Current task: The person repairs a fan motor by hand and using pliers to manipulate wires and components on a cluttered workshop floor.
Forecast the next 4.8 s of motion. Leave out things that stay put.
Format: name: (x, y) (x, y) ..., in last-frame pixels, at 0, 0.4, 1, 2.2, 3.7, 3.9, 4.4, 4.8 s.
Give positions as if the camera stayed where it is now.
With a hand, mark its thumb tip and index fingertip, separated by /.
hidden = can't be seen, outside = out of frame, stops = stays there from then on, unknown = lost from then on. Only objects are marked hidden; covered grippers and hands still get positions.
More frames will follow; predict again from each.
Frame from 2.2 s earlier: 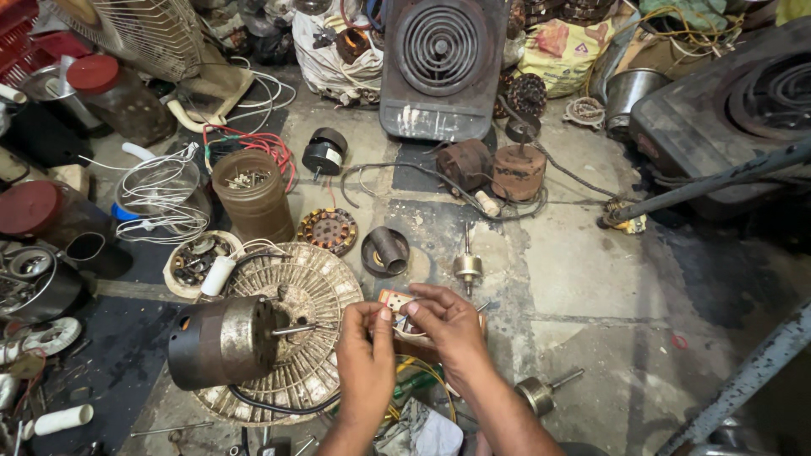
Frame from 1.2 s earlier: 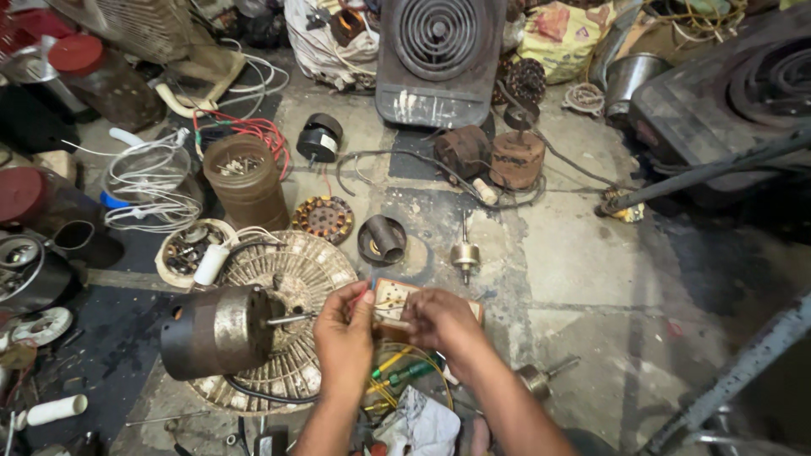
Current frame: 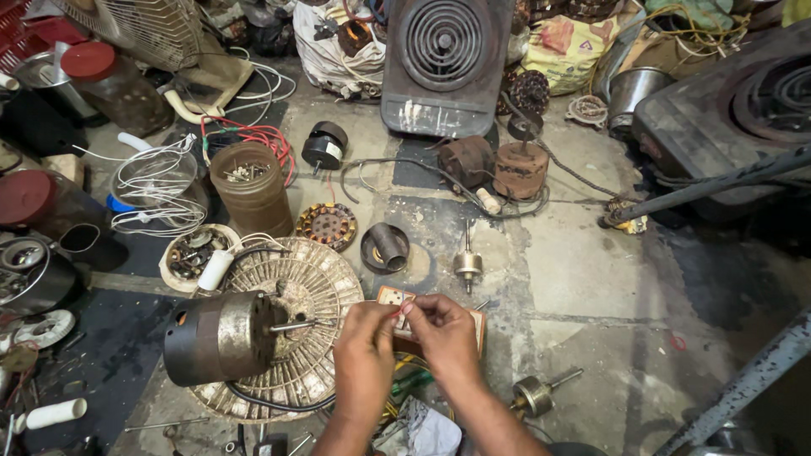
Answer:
black and steel fan motor: (221, 338) (221, 338) (221, 338) (221, 338) (254, 324) stops
black motor cable with stripped wire ends: (323, 404) (321, 408) (326, 382) (283, 404) (364, 368) (342, 368) (365, 370) (356, 376)
left hand: (389, 318)/(388, 308) (379, 309)/(379, 314) (390, 335)/(372, 315) (337, 386)/(347, 352) (257, 366)/(207, 296) (283, 385)/(251, 343) (278, 355)/(270, 325) (257, 239)/(265, 210)
right hand: (406, 309)/(407, 309) (393, 321)/(390, 311) (392, 331)/(396, 326) (417, 376)/(420, 372) (409, 307)/(413, 301) stops

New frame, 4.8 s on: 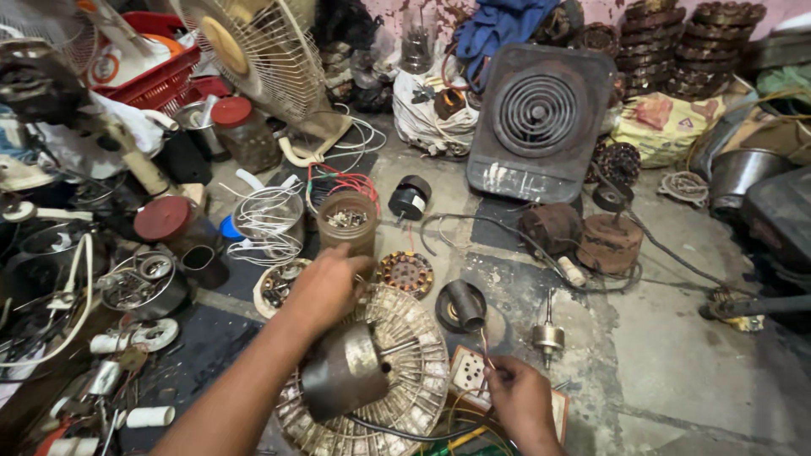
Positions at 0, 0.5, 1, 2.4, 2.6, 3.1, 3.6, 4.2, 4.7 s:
black motor cable with stripped wire ends: (424, 438) (424, 437) (432, 434) hidden hidden (447, 428) (458, 423) (465, 430) (466, 432)
left hand: (361, 284)/(371, 258) (365, 269)/(363, 265) (361, 270)/(359, 266) (347, 281)/(346, 275) (350, 283)/(349, 275) (313, 265)/(309, 246) outside/(429, 443) outside/(434, 419) outside/(436, 424)
right hand: (488, 371)/(492, 361) (490, 368)/(492, 364) (496, 357)/(521, 347) (356, 284)/(356, 271) (362, 275)/(362, 277) (517, 370)/(525, 368) (490, 378)/(498, 363) (494, 367)/(493, 366) (484, 371)/(491, 370)

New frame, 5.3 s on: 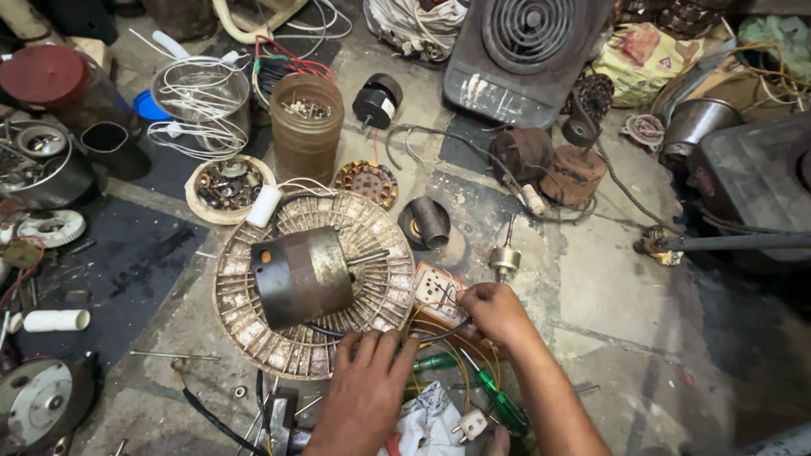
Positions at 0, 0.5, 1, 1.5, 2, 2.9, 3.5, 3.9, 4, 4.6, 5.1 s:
left hand: (397, 382)/(409, 335) (396, 380)/(405, 339) (385, 402)/(403, 337) (393, 374)/(400, 338) (390, 378)/(400, 339) (383, 387)/(399, 338) (391, 372)/(400, 342) stops
right hand: (459, 295)/(460, 308) (453, 294)/(454, 290) (462, 291)/(461, 288) (436, 275)/(440, 269) (441, 276)/(444, 278) (444, 273)/(445, 282) (437, 275)/(447, 272) (438, 273)/(447, 268) (438, 273)/(448, 269) (437, 275)/(444, 269) (432, 277)/(435, 268)

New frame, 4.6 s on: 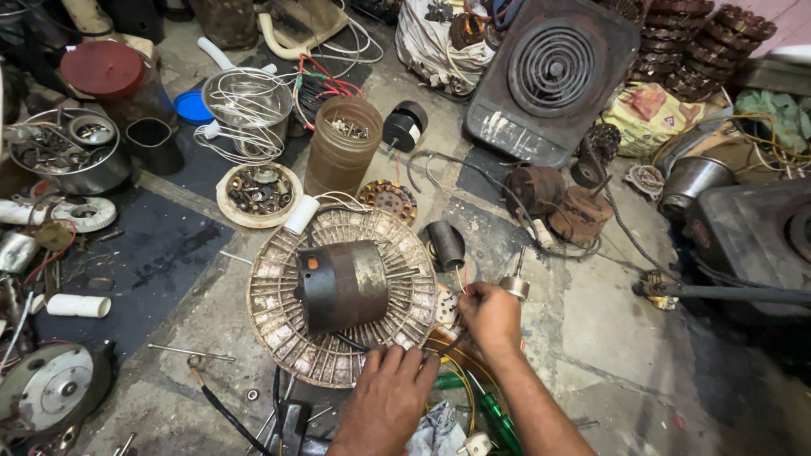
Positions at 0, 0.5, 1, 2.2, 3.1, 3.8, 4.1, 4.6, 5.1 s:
black motor cable with stripped wire ends: (451, 347) (451, 345) (447, 334) (425, 349) (427, 352) (431, 350) stops
left hand: (419, 390)/(430, 355) (421, 390)/(431, 358) (438, 383)/(443, 350) (432, 290)/(426, 284) (433, 286)/(428, 280) (436, 283)/(427, 279) (432, 286)/(425, 282) (435, 288)/(425, 286) (434, 290)/(424, 289)

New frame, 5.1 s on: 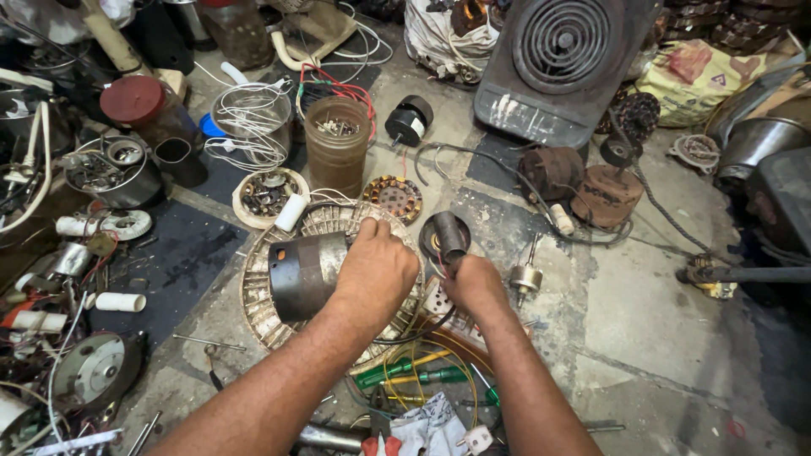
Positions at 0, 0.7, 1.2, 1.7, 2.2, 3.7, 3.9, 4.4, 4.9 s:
left hand: (397, 272)/(389, 273) (397, 268)/(392, 262) (395, 270)/(389, 268) (397, 272)/(389, 273) (390, 269)/(387, 258) (389, 273)/(386, 267) (389, 272)/(386, 265) (391, 273)/(386, 270) (390, 267)/(388, 256)

